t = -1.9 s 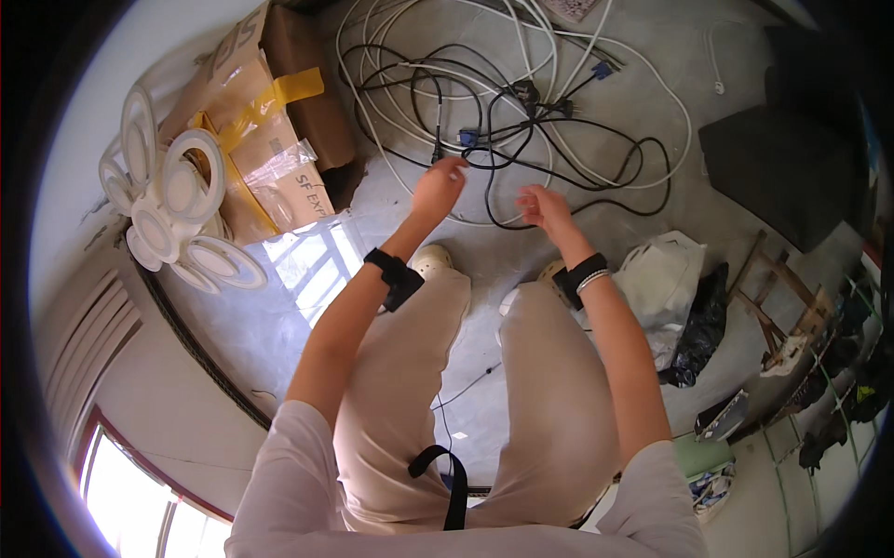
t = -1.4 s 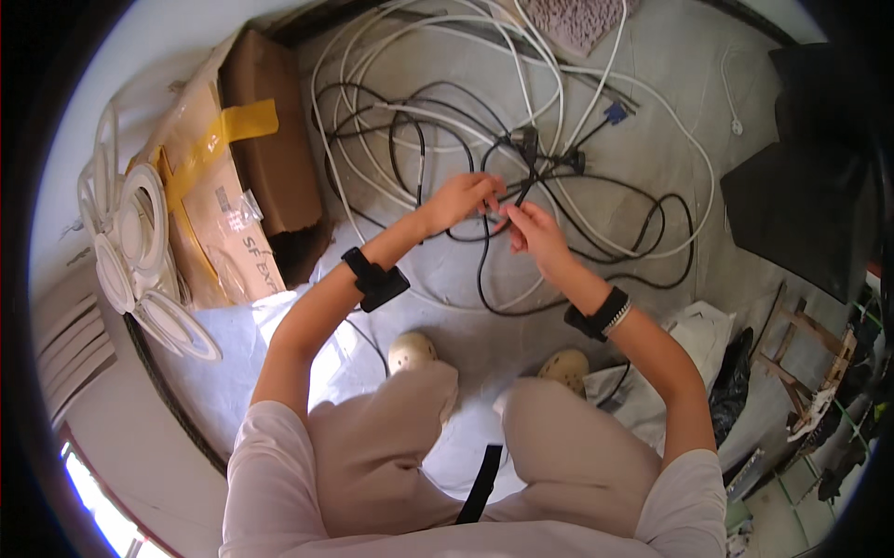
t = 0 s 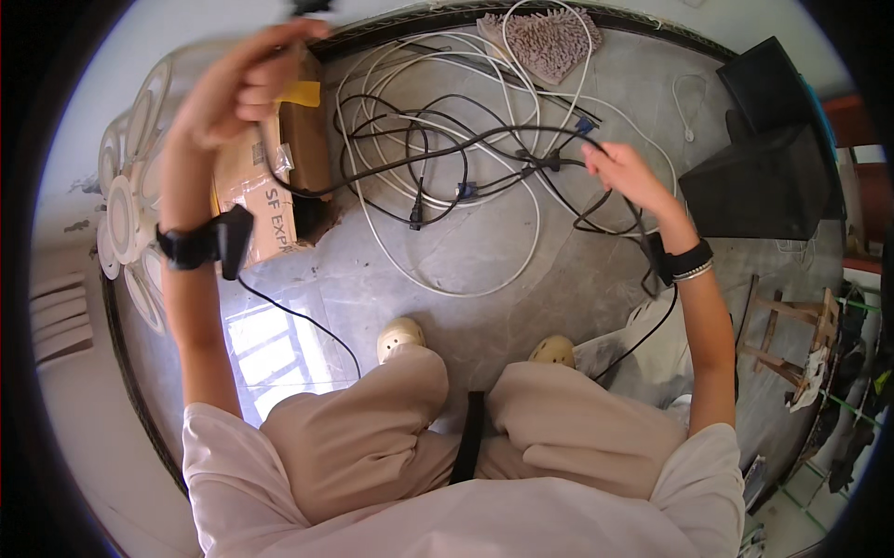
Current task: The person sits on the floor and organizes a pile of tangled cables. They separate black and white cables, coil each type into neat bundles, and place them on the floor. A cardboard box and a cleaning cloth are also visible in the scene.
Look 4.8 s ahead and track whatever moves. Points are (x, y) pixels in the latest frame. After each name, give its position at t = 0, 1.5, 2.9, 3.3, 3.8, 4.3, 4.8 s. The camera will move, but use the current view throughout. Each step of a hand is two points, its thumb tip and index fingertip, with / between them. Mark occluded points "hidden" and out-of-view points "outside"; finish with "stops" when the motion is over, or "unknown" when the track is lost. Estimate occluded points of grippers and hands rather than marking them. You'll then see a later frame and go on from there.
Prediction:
black power cable: (468, 142) hidden (333, 239) (524, 259) (521, 177) (473, 225) (488, 263)
right hand: (582, 150)/(592, 171) (444, 248)/(453, 175) (508, 172)/(522, 168) (596, 109)/(608, 124) (570, 127)/(582, 128) (521, 166)/(536, 163) (548, 162)/(553, 152)

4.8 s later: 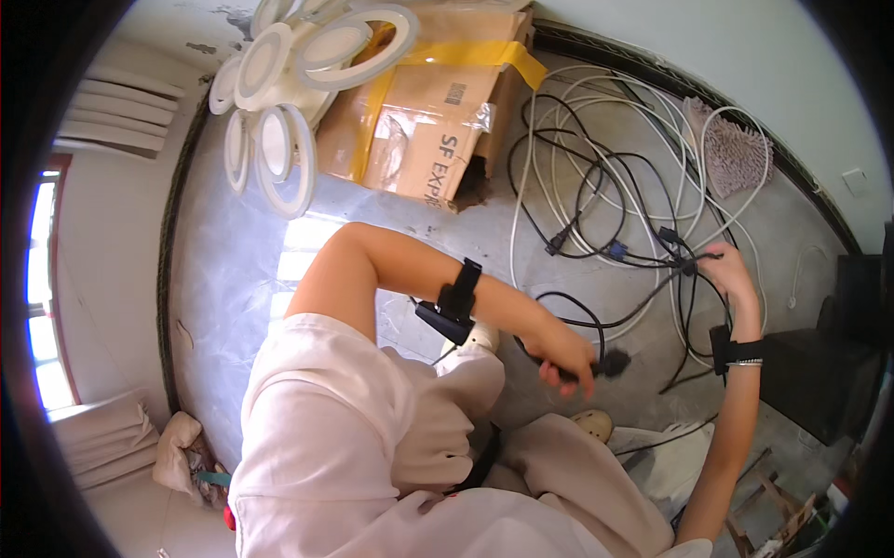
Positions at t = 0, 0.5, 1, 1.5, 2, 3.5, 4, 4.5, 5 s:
black power cable: (601, 324) (634, 313) (643, 271) (642, 313) (653, 281) (655, 257) (666, 255) (694, 252) (758, 224)
left hand: (591, 394)/(581, 403) (643, 235)/(641, 251) (662, 194)/(648, 205) (649, 349)/(615, 327) (651, 286)/(657, 280) (615, 253)/(629, 236) (660, 220)/(651, 217) (686, 246)/(681, 220) (636, 226)/(641, 221)
right hand: (699, 263)/(706, 256) (671, 244)/(668, 257) (697, 244)/(672, 253) (689, 240)/(673, 230) (689, 258)/(672, 243) (661, 276)/(663, 295) (690, 324)/(672, 298) (716, 272)/(709, 275) (828, 295)/(824, 271)

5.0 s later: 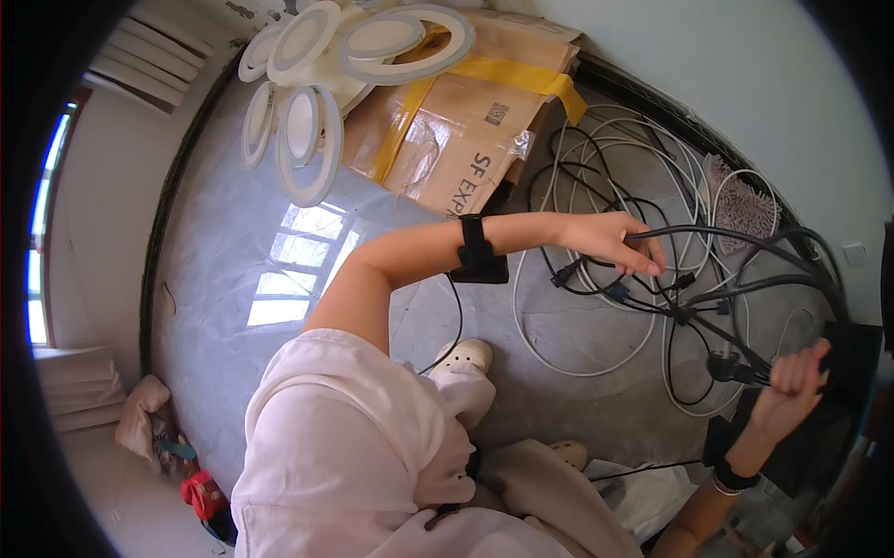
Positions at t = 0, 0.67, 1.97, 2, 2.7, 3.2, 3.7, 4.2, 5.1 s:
black power cable: (761, 293) (741, 283) (656, 325) (655, 325) (657, 324) (661, 324) (660, 325) (672, 305) (637, 169)
left hand: (650, 277)/(653, 273) (647, 206)/(616, 241) (470, 77)/(462, 49) (469, 78)/(461, 49) (476, 88)/(463, 55) (536, 88)/(536, 46) (652, 307)/(711, 268) (685, 274)/(680, 273) (648, 86)/(632, 106)
right hand: (814, 364)/(814, 342) (783, 337)/(781, 324) (660, 322)/(671, 328) (660, 322)/(671, 328) (664, 323)/(674, 334) (672, 319)/(680, 325) (682, 333)/(694, 332) (730, 298)/(712, 270) (708, 288)/(700, 307)

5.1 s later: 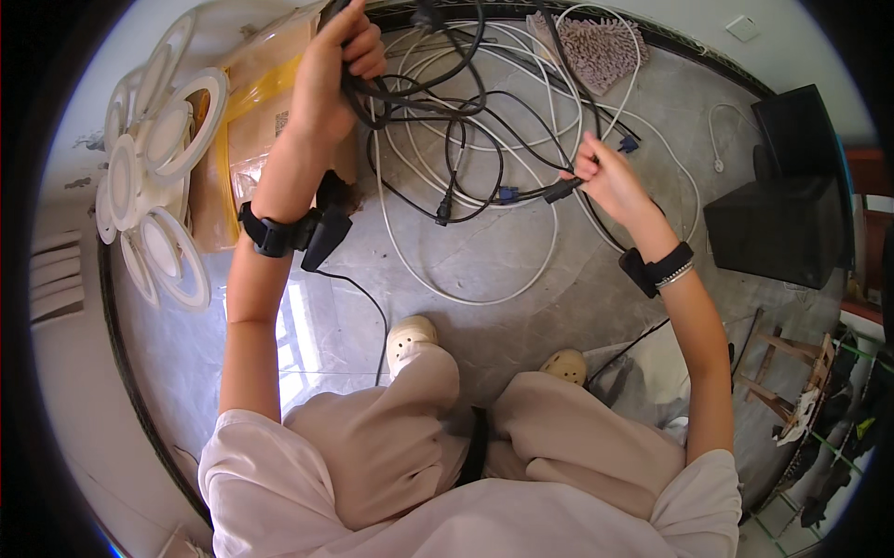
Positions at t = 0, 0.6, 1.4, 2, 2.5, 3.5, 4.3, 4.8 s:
black power cable: (412, 77) (495, 149) (488, 282) (524, 334) (538, 309) (595, 284) (597, 292) (597, 292)
black power cable: (440, 160) (440, 160) (440, 160) (440, 160) (440, 160) (458, 159) (451, 104) (488, 142)
left hand: (356, 3)/(349, 33) (503, 116)/(505, 122) (501, 281)/(463, 285) (504, 319)/(501, 304) (466, 261)/(476, 240) (459, 203)/(458, 191) (262, 22)/outside (386, 5)/(402, 5)
right hand: (585, 135)/(588, 158) (474, 203)/(465, 233) (522, 266)/(499, 224) (517, 318)/(525, 323) (545, 283)/(549, 273) (603, 276)/(608, 240) (551, 164)/(574, 112) (515, 147)/(514, 153)

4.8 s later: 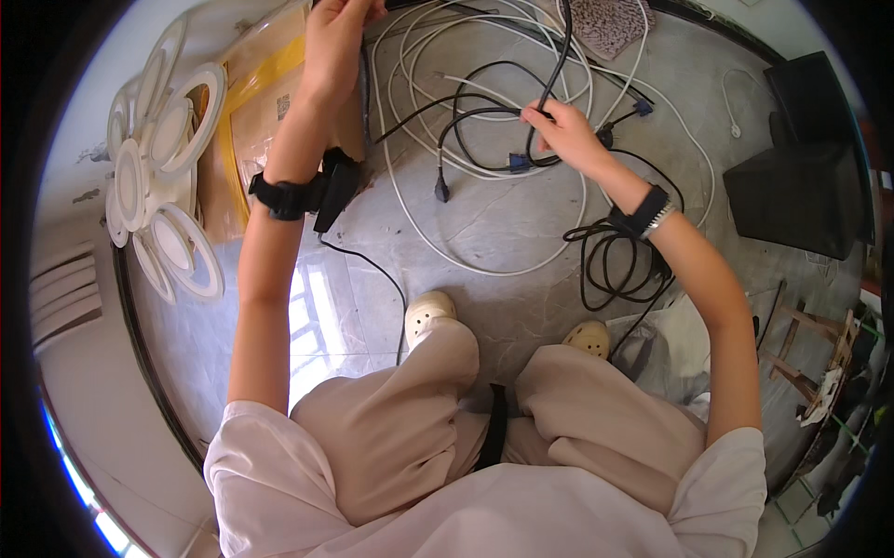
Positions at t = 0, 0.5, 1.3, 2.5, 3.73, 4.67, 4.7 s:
black power cable: (489, 98) (566, 64) (561, 62) (501, 158) (524, 108) (320, 90) (306, 87)
left hand: outside (479, 62)/(490, 52) (496, 10)/(541, 8) (512, 94)/(483, 131) (534, 115)/(534, 108) (122, 73)/(119, 114) (105, 94)/(104, 140)
right hand: (523, 112)/(523, 118) (615, 70)/(592, 71) (562, 69)/(536, 53) (597, 132)/(596, 142) (524, 148)/(536, 151) (570, 142)/(572, 136) (572, 144)/(575, 140)

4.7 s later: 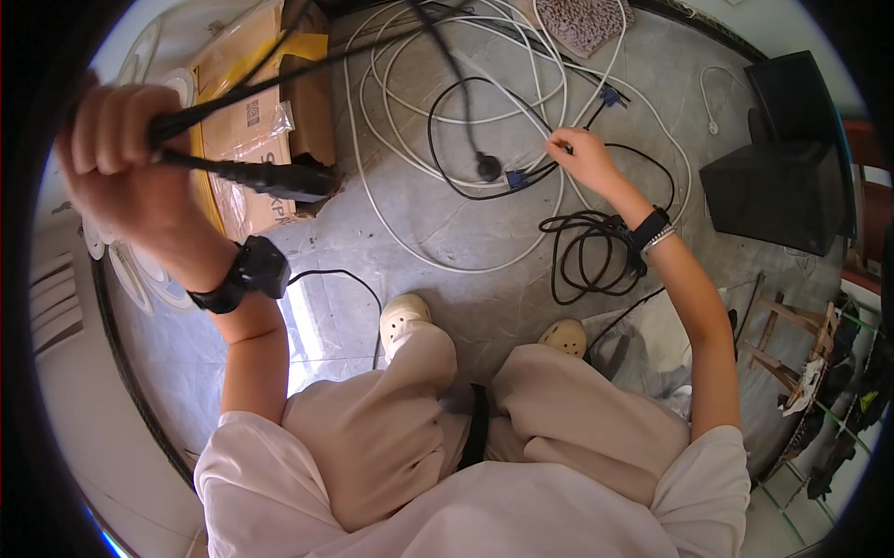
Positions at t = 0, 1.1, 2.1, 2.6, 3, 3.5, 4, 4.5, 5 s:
black power cable: (592, 255) (592, 255) (592, 255) (592, 255) (592, 255) (592, 255) (592, 255) (598, 263) (530, 267)
black power cable: (272, 95) (362, 83) (546, 181) (487, 184) (480, 190) (493, 193) (464, 161) (471, 163) (504, 223)
right hand: (546, 144)/(549, 140) (502, 132)/(484, 145) (494, 163)/(473, 180) (575, 191)/(574, 127) (533, 178)/(518, 186) (544, 164)/(537, 172) (607, 245)/(591, 208) (588, 236)/(585, 216) (523, 255)/(515, 228)

